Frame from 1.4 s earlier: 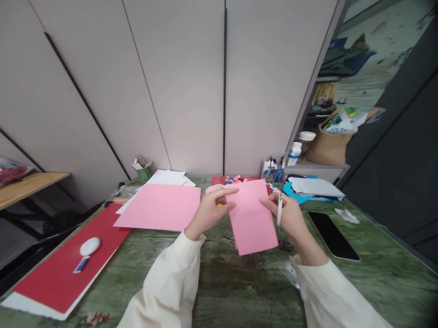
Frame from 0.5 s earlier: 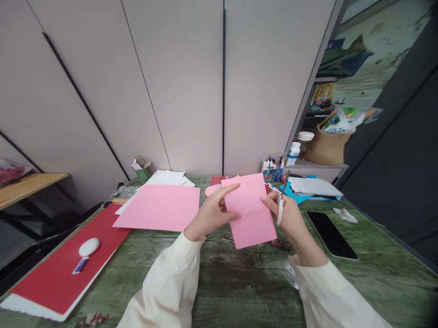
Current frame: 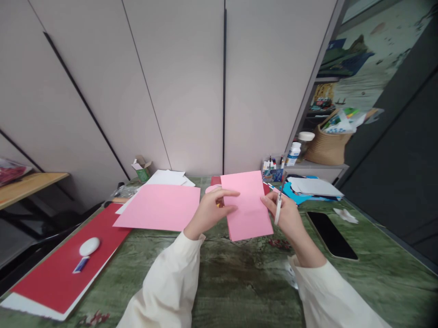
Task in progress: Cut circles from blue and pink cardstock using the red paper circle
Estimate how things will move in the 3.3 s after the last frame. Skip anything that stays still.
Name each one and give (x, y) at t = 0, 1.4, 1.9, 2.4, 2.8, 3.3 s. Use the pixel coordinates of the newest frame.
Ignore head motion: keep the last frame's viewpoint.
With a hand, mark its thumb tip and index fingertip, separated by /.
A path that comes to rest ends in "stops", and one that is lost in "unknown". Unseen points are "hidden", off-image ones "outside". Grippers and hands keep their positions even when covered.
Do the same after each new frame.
small folded pink cardstock: (246, 205) (241, 200) stops
left hand: (236, 208)/(238, 193) (236, 213)/(238, 186) (236, 213)/(239, 187) (236, 211)/(236, 184) stops

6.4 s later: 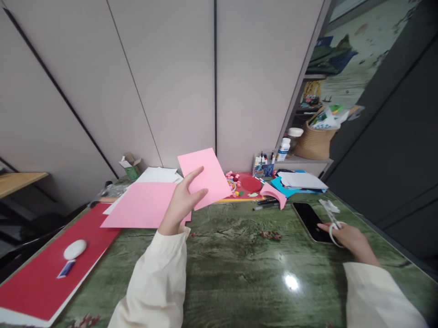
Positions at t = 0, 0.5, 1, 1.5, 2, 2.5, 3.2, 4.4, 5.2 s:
small folded pink cardstock: (204, 178) (204, 178) (203, 178) (214, 184) (209, 181) (207, 179) (184, 171) (195, 177) (224, 188)
white-handled scissors: (333, 223) (331, 223) (336, 216) (246, 187) (243, 186) (244, 185) (242, 187) (263, 174) (263, 175)
red paper circle: (251, 183) (251, 183) (251, 183) (251, 183) (251, 183) (251, 183) (251, 183) (246, 177) (221, 186)
left hand: (205, 189)/(204, 168) (205, 189)/(204, 168) (204, 189)/(202, 167) (211, 197)/(215, 174) (208, 187)/(209, 170) (206, 186)/(207, 168) (184, 177)/(159, 157) (190, 177)/(195, 170) (223, 190)/(226, 179)
right hand: (322, 223)/(331, 229) (319, 226)/(334, 234) (319, 217)/(324, 224) (231, 187)/(229, 195) (228, 186)/(232, 196) (227, 190)/(230, 196) (237, 190)/(239, 193) (259, 176)/(260, 176) (243, 179)/(245, 176)

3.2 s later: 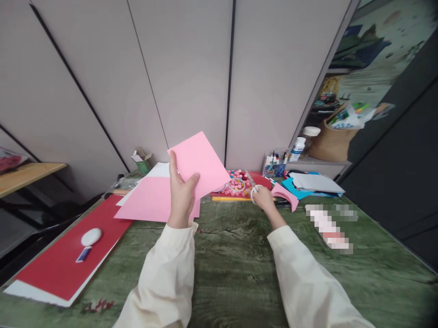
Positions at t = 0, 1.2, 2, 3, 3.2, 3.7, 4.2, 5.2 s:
small folded pink cardstock: (198, 167) (209, 173) (238, 186) (237, 189) (239, 189) (243, 187) (241, 188) (225, 179)
white-handled scissors: (253, 186) (276, 174) (281, 175) (272, 179) (274, 179) (279, 177) (279, 178) (280, 181)
red paper circle: (263, 182) (259, 176) (244, 184) (241, 184) (241, 185) (243, 183) (244, 184) (226, 174)
left hand: (198, 173)/(174, 152) (204, 174)/(208, 167) (238, 188)/(241, 177) (229, 186)/(238, 179) (230, 186)/(238, 179) (233, 186)/(217, 159) (243, 197)/(245, 182) (229, 187)/(222, 165)
right hand: (247, 189)/(249, 192) (271, 175)/(272, 176) (258, 178)/(260, 175) (251, 189)/(257, 191) (253, 187)/(259, 192) (256, 186)/(264, 191) (256, 187)/(263, 192) (260, 187)/(260, 194)

